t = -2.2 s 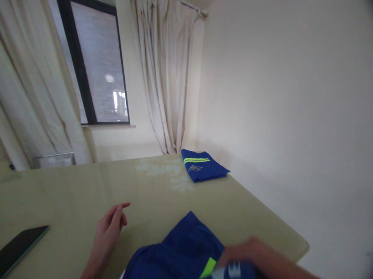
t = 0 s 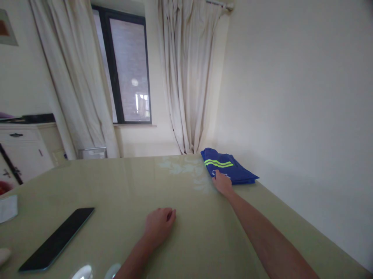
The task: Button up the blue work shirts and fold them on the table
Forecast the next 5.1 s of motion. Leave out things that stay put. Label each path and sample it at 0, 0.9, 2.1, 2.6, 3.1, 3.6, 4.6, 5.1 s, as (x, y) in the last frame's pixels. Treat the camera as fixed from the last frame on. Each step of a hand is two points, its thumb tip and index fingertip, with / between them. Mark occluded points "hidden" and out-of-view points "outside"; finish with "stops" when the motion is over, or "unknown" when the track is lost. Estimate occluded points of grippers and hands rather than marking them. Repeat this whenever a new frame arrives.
blue work shirt with reflective stripe: (226, 167) (193, 202) (177, 205) (178, 205) (175, 221) (174, 195) (176, 210) (177, 208)
left hand: (175, 209)/(171, 223) (202, 233)/(204, 215) (127, 189)/(128, 188) (139, 190)/(138, 190) (146, 274)/(151, 237) (156, 231)/(157, 225) (159, 212)/(156, 202) (149, 191)/(146, 188)
right hand: (216, 175)/(216, 172) (207, 192)/(204, 192) (219, 196)/(210, 186) (214, 194)/(209, 186) (220, 260)/(207, 228) (204, 198)/(203, 194) (192, 217)/(189, 203) (193, 188)/(195, 186)

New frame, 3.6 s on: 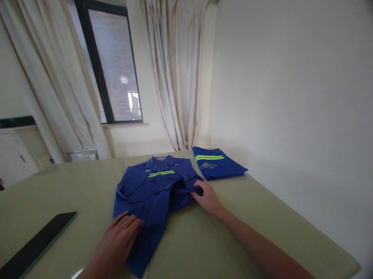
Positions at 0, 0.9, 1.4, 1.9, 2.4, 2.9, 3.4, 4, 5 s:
blue work shirt with reflective stripe: (159, 194) (161, 208) (164, 207) (164, 206) (165, 199) (162, 192) (162, 190) (162, 191) (162, 193)
left hand: (143, 231)/(145, 225) (147, 212)/(145, 202) (138, 191)/(136, 188) unknown
right hand: (193, 194)/(192, 190) (180, 213)/(179, 200) (183, 185)/(186, 182) (206, 169)/(211, 162) (172, 213)/(170, 198) (170, 199)/(169, 194) (167, 218)/(167, 214) (168, 211)/(169, 212) (167, 210)/(168, 213)

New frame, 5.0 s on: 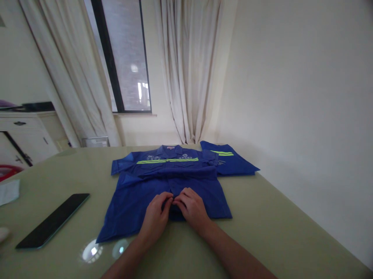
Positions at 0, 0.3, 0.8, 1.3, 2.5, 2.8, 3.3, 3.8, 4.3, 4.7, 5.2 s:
left hand: (171, 199)/(174, 199) (169, 200)/(176, 198) (171, 202)/(177, 200) (172, 200)/(173, 199) (171, 197)/(171, 197) (172, 201)/(172, 197) (169, 198)/(169, 196) (172, 200)/(170, 203) (170, 203)/(167, 202) (170, 205)/(166, 203) (174, 204)/(172, 203)
right hand: (173, 201)/(174, 204) (175, 200)/(176, 203) (176, 201)/(176, 204) (176, 202)/(174, 202) (174, 201)/(175, 203) (175, 202)/(175, 201) (175, 204)/(174, 203) (175, 206)/(172, 205) (175, 206)/(173, 207) (170, 210)/(173, 207) (176, 204)/(177, 201)

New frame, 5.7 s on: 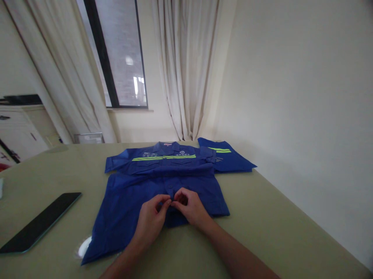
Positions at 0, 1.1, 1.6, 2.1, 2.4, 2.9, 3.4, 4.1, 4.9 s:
blue work shirt with reflective stripe: (165, 184) (168, 192) (168, 191) (171, 193) (170, 197) (170, 200) (169, 202) stops
left hand: (170, 200)/(171, 199) (169, 197)/(169, 200) (171, 195)/(169, 197) (171, 197)/(174, 196) (177, 220)/(180, 223) (170, 192)/(169, 192) (167, 193)/(168, 194) (167, 192)/(168, 193) (167, 195)/(171, 196)
right hand: (172, 204)/(174, 202) (175, 202)/(174, 205) (173, 199)/(168, 199) (173, 195)/(177, 198) (177, 193)/(171, 189) (173, 193)/(174, 195) (171, 194)/(170, 196) (172, 196)/(168, 196) (171, 196)/(168, 199)

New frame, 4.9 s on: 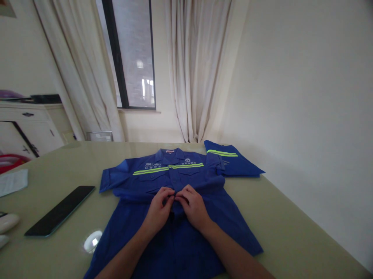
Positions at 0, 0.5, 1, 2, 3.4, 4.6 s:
left hand: (174, 195)/(178, 196) (177, 196)/(178, 197) (177, 196)/(179, 199) (175, 194)/(179, 193) (171, 181)/(171, 183) (173, 178)/(175, 181)
right hand: (178, 195)/(174, 198) (179, 194)/(177, 198) (179, 195)/(179, 199) (179, 195)/(178, 191) (173, 188)/(174, 187) (178, 183)/(175, 183)

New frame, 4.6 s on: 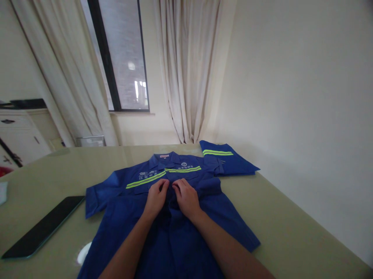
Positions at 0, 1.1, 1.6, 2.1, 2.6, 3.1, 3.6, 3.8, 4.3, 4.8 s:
blue work shirt with reflective stripe: (169, 208) (172, 212) (175, 218) (171, 214) (170, 212) (170, 210) (167, 211) stops
left hand: (169, 181)/(171, 184) (170, 190)/(173, 190) (172, 213)/(175, 201) (167, 181)/(166, 184) (168, 178)/(168, 182) (169, 176)/(169, 178) (166, 174)/(167, 175) (166, 175)/(168, 176) (167, 173)/(168, 173) (165, 172)/(166, 173)
right hand: (174, 186)/(172, 187) (175, 185)/(175, 182) (175, 188)/(174, 186) (171, 183)/(171, 185) (172, 182)/(172, 184) (173, 177)/(173, 178) (170, 177)/(170, 177) stops

